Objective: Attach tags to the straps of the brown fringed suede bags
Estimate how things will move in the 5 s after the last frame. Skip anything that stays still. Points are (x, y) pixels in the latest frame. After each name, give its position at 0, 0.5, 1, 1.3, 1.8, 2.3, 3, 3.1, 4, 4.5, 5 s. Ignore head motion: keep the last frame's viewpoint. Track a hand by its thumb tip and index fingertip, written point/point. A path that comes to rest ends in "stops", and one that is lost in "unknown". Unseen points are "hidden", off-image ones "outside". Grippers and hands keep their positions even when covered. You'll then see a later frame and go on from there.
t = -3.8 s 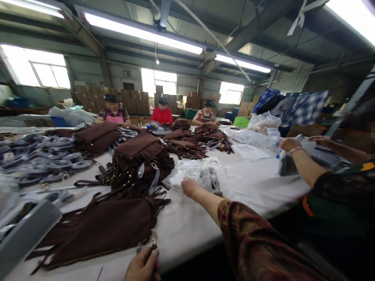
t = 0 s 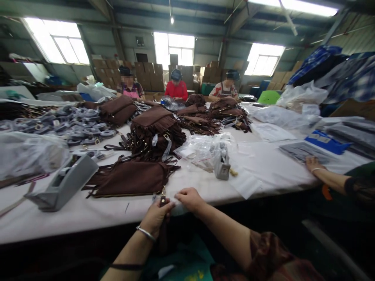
clear plastic strap sleeve: (178, 207) (184, 211) (174, 218) (172, 221) (176, 227) (174, 223) (178, 227) (178, 227) (172, 236) (179, 247) (172, 238)
left hand: (175, 202)/(171, 201) (174, 244)/(174, 241) (171, 203)/(169, 198) (166, 201)/(165, 199) (168, 201)/(167, 198) (168, 202)/(168, 199) (169, 205)/(169, 201) (169, 205)/(169, 201) (167, 204)/(167, 208) (170, 211)/(171, 219) (168, 215)/(172, 223)
right hand: (175, 194)/(179, 203) (185, 206)/(189, 214) (174, 214)/(177, 219) (172, 216)/(176, 224) (173, 217)/(176, 221) (173, 218)/(174, 222) (173, 217)/(175, 223) (173, 217)/(176, 223) (168, 230)/(169, 230) (171, 219)/(176, 224) (167, 208)/(168, 196)

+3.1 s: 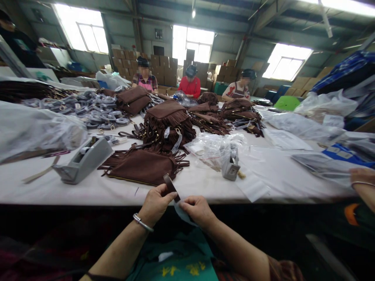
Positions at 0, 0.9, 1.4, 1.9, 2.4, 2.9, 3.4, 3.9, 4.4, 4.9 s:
clear plastic strap sleeve: (184, 215) (178, 221) (183, 233) (176, 224) (177, 224) (180, 219) (183, 222) (178, 228) (171, 225) (167, 222)
left hand: (178, 193)/(178, 190) (176, 192)/(175, 196) (178, 199)/(177, 207) (176, 202)/(177, 211) (173, 197)/(175, 206) (175, 193)/(179, 202) (182, 197)/(182, 204) (177, 202)/(179, 209) (173, 197)/(175, 202) (176, 197)/(172, 204)
right hand: (180, 205)/(182, 211) (174, 216)/(175, 217) (178, 207)/(181, 212) (173, 197)/(174, 186) (177, 195)/(178, 200) (177, 186)/(177, 190) (177, 181)/(176, 183) (174, 188)/(172, 186) (174, 187)/(172, 187) (178, 185)/(173, 179)

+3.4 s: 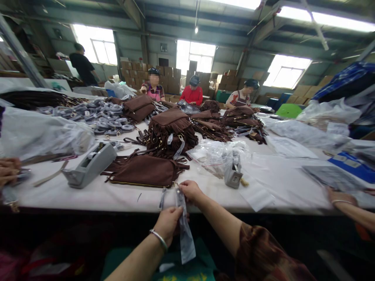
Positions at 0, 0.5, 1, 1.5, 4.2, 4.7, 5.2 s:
clear plastic strap sleeve: (185, 230) (180, 237) (173, 232) (169, 229) (162, 226) (162, 246) (157, 247)
left hand: (185, 204)/(185, 211) (180, 208)/(181, 216) (176, 203)/(178, 209) (178, 204)/(175, 210) (173, 206)/(173, 215) (172, 211)/(176, 216) (170, 211)/(172, 218)
right hand: (180, 187)/(179, 189) (177, 194)/(174, 192) (176, 194)/(175, 193) (180, 191)/(176, 185) unknown

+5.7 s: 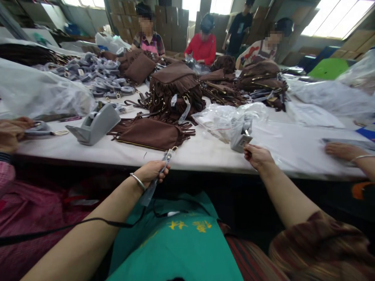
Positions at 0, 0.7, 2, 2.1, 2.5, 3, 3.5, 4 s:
clear plastic strap sleeve: (155, 182) (156, 183) (164, 164) (164, 164) (164, 166) (165, 166) (158, 192) (156, 194)
left hand: (168, 163)/(170, 167) (169, 164)/(169, 169) (164, 171)/(166, 176) (162, 172)/(165, 176) (162, 174)/(166, 177) (165, 170)/(165, 178) (165, 167)/(166, 169) (167, 167)/(166, 174)
right hand: (244, 145)/(246, 146) (242, 151)/(241, 152) (167, 166)/(171, 173) (167, 167)/(172, 174) (169, 170)/(171, 173) (170, 171)/(171, 174) (165, 166)/(165, 168) (165, 164)/(164, 168)

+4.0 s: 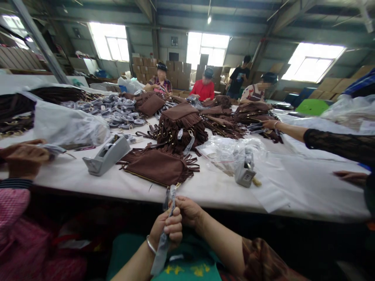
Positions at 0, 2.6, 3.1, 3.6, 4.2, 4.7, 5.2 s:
brown fringed suede bag: (156, 167) (152, 98) stops
brown fringed suede bag: (179, 112) (179, 112) (180, 118) (184, 130) (194, 178) (168, 170) (165, 164)

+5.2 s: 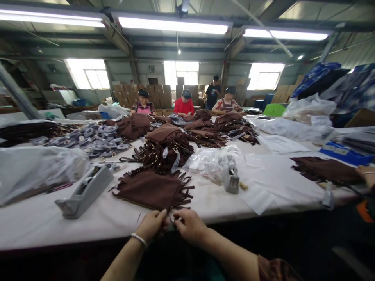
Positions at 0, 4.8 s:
right hand: (178, 220)/(173, 219) (213, 157)/(214, 155)

